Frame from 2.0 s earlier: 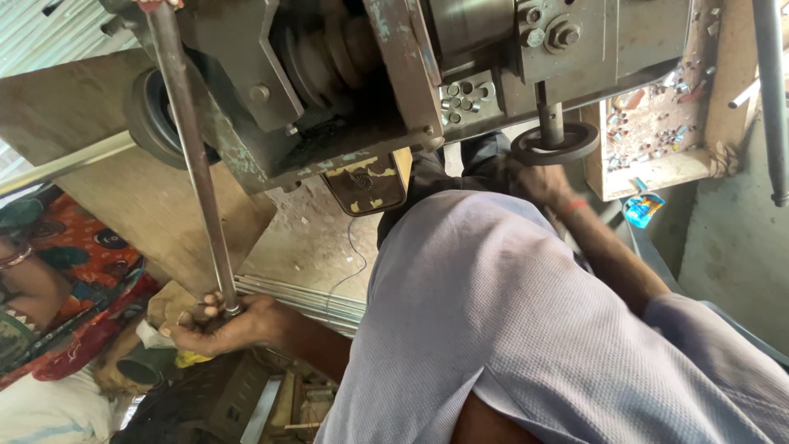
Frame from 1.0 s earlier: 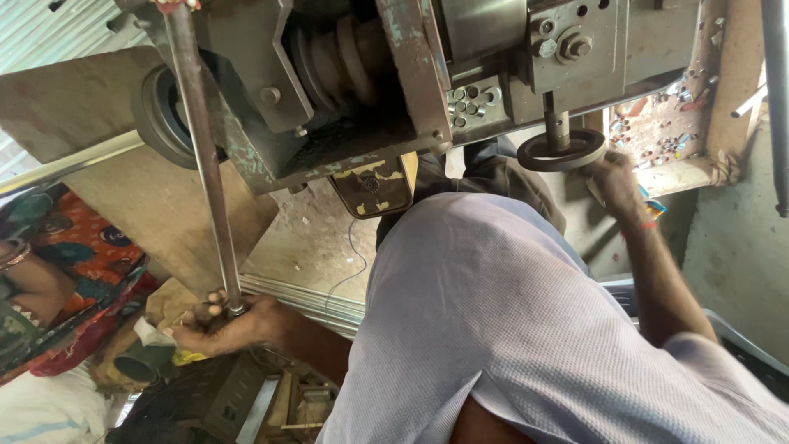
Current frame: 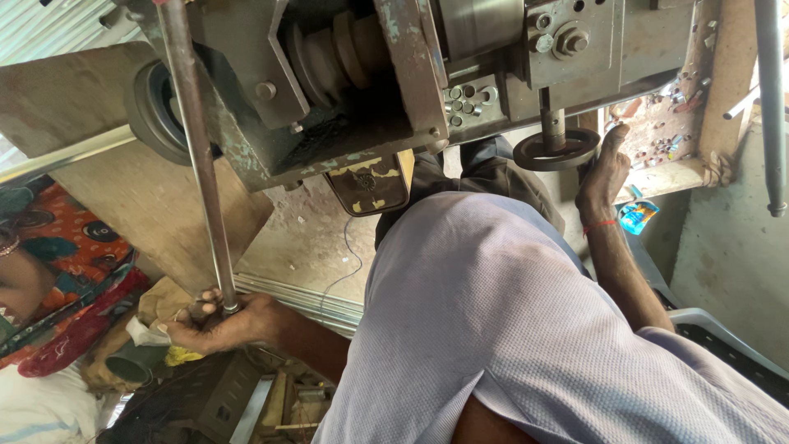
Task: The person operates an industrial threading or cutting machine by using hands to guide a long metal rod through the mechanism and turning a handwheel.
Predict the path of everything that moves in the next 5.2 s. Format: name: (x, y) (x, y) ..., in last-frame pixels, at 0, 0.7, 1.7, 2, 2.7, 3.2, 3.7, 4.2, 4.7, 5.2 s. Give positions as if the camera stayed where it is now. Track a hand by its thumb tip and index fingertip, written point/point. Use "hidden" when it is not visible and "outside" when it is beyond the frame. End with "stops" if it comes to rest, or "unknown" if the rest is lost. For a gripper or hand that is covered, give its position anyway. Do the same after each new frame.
left hand: (167, 330)/(187, 316) (163, 335)/(183, 319) (166, 339)/(180, 316) (165, 338)/(178, 318) (168, 339)/(182, 316) (195, 314)/(168, 326) (217, 301)/(182, 332) (172, 342)/(178, 319) stops
right hand: (628, 130)/(577, 144) (548, 148)/(543, 149) (561, 149)/(557, 138) (585, 143)/(557, 157) (614, 133)/(585, 167) (568, 162)/(557, 164) (536, 160)/(540, 158) (535, 166)/(531, 159) (630, 127)/(578, 135) (590, 145)/(563, 175)

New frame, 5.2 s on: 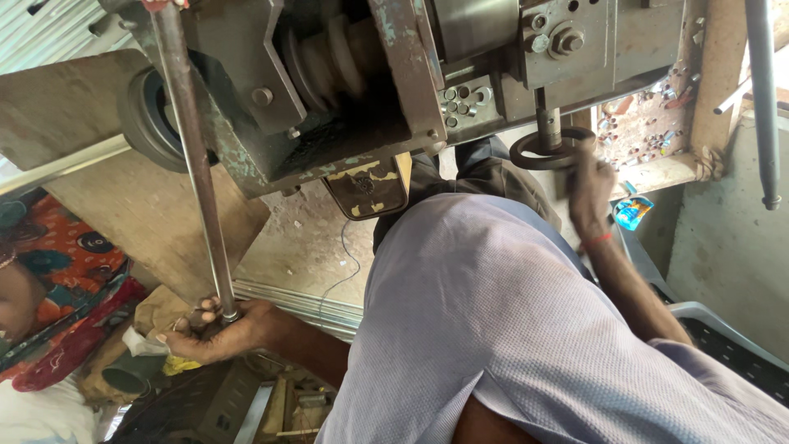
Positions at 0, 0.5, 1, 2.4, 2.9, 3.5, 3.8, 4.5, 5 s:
left hand: (166, 348)/(178, 324) (165, 345)/(182, 324) (199, 301)/(159, 332) (166, 341)/(180, 321) (166, 343)/(178, 325) (171, 351)/(166, 330) (169, 353)/(174, 325) (162, 344)/(175, 323) (195, 316)/(163, 325)
right hand: (586, 146)/(560, 176) (550, 178)/(542, 180) (516, 172)/(523, 173) (604, 141)/(569, 155) (565, 167)/(556, 168) (521, 176)/(521, 167) (537, 165)/(529, 158) (626, 129)/(575, 144) (603, 143)/(571, 145)

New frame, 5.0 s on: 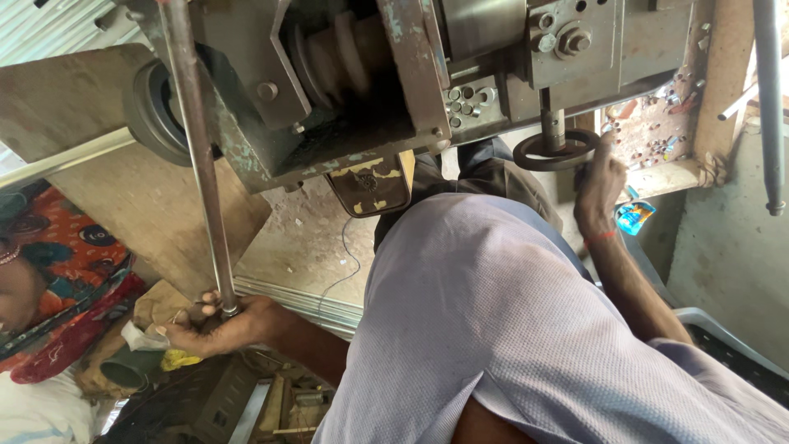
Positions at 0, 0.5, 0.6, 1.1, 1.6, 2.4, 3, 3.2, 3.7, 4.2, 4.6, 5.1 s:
left hand: (195, 310)/(163, 319) (182, 320)/(153, 323) (199, 297)/(162, 328) (164, 332)/(180, 318) (189, 323)/(168, 325) (169, 334)/(183, 318) (169, 338)/(178, 321) (226, 300)/(185, 336) (176, 343)/(173, 322) (165, 337)/(176, 316) stops
right hand: (606, 143)/(574, 145) (556, 167)/(551, 173) (524, 181)/(526, 177) (529, 170)/(528, 161) (575, 144)/(550, 164) (602, 143)/(569, 168) (516, 177)/(524, 188) (549, 147)/(550, 133) (563, 151)/(558, 142) (611, 138)/(574, 133) (620, 130)/(574, 136) (624, 125)/(573, 137)

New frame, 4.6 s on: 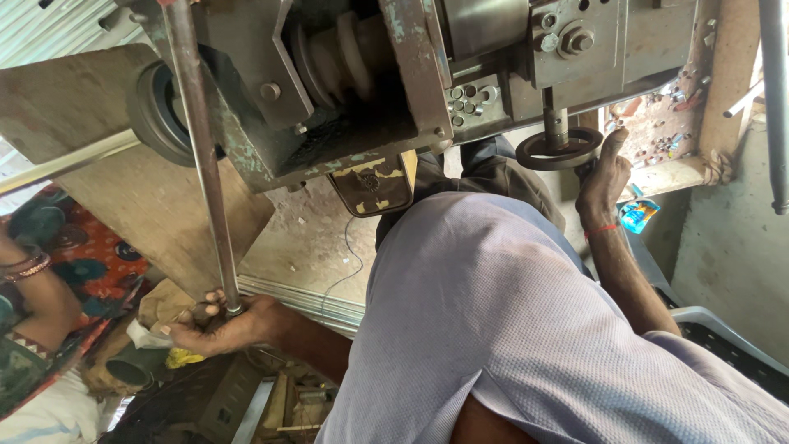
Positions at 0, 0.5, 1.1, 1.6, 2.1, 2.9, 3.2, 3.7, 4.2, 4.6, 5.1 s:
long steel lever: (205, 158) (203, 159) (201, 157) (221, 160) (215, 158) (205, 159) (206, 162) (207, 163) (208, 163) (208, 160) (225, 156)
left hand: (171, 337)/(185, 316) (168, 338)/(184, 314) (172, 338)/(184, 317) (247, 294)/(207, 327) (228, 294)/(189, 329) (181, 332)/(193, 316) (178, 328)/(198, 314) (180, 330)/(198, 318) (175, 333)/(198, 317) (175, 335)/(197, 316) (208, 339)/(215, 317)
right hand: (625, 130)/(578, 137) (628, 125)/(577, 138) (575, 162)/(562, 164) (547, 160)/(543, 154) (532, 158)/(536, 147) (541, 166)/(536, 176) (631, 128)/(585, 156) (635, 124)/(602, 167) (541, 158)/(539, 163) (558, 178)/(545, 178) (536, 165)/(537, 162)

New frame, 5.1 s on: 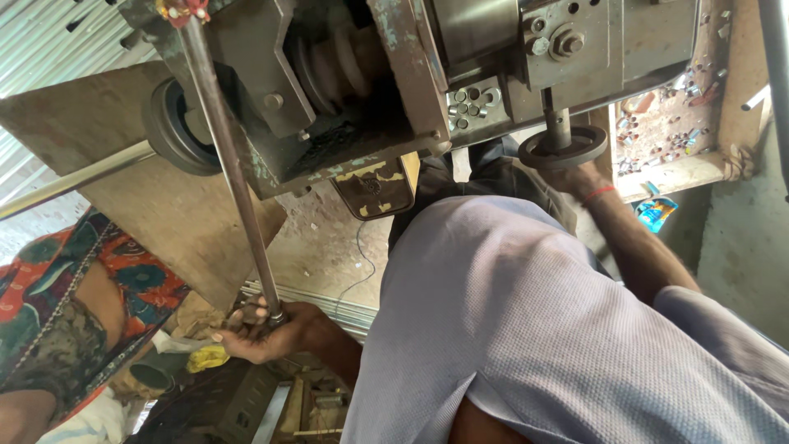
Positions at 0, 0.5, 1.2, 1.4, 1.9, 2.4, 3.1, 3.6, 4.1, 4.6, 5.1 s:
long steel lever: (232, 169) (226, 171) (220, 177) (219, 179) (221, 176) (220, 175) (215, 175) (228, 170) (221, 171) stops
left hand: (219, 343)/(226, 322) (243, 302)/(204, 336) (233, 295)/(199, 334) (202, 346)/(211, 324) (205, 344)/(202, 328) (194, 342)/(206, 324) (217, 322)/(182, 340) (245, 304)/(212, 328) (200, 347)/(214, 321) (188, 338)/(198, 322) (190, 341)/(205, 319)
right hand: (539, 165)/(541, 161) (528, 159)/(532, 149) (532, 169)/(527, 164) (600, 139)/(570, 163) (635, 126)/(601, 168) (646, 119)/(611, 162) (533, 181)/(534, 179) (543, 157)/(542, 150) (527, 161)/(529, 158) (572, 171)/(559, 177) (602, 146)/(572, 157)

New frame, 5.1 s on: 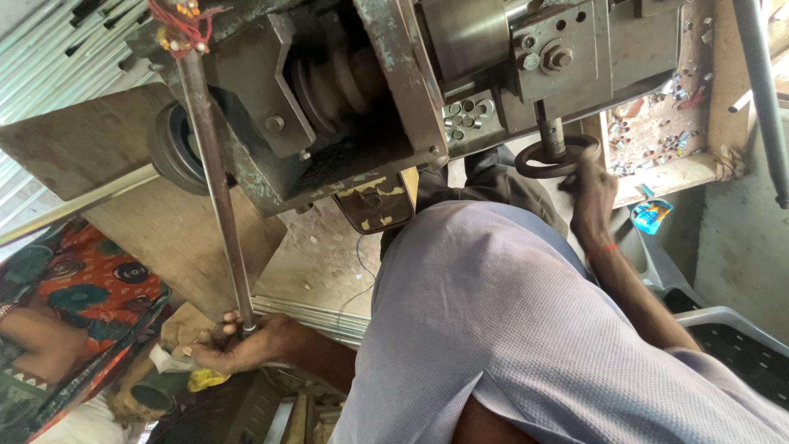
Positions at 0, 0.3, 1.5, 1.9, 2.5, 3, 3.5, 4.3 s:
long steel lever: (218, 187) (217, 188) (214, 187) (220, 184) (229, 186) (231, 190) (239, 192) (262, 192)
left hand: (192, 355)/(206, 332) (207, 352)/(197, 336) (224, 310)/(184, 347) (249, 313)/(213, 351) (245, 325)/(211, 347) (247, 319)/(211, 350) (262, 317)/(238, 333) (299, 327)/(278, 342)
right hand: (592, 155)/(564, 167) (621, 139)/(584, 171) (529, 163)/(529, 166) (538, 169)/(535, 160) (521, 170)/(520, 162) (525, 169)/(529, 161) stops

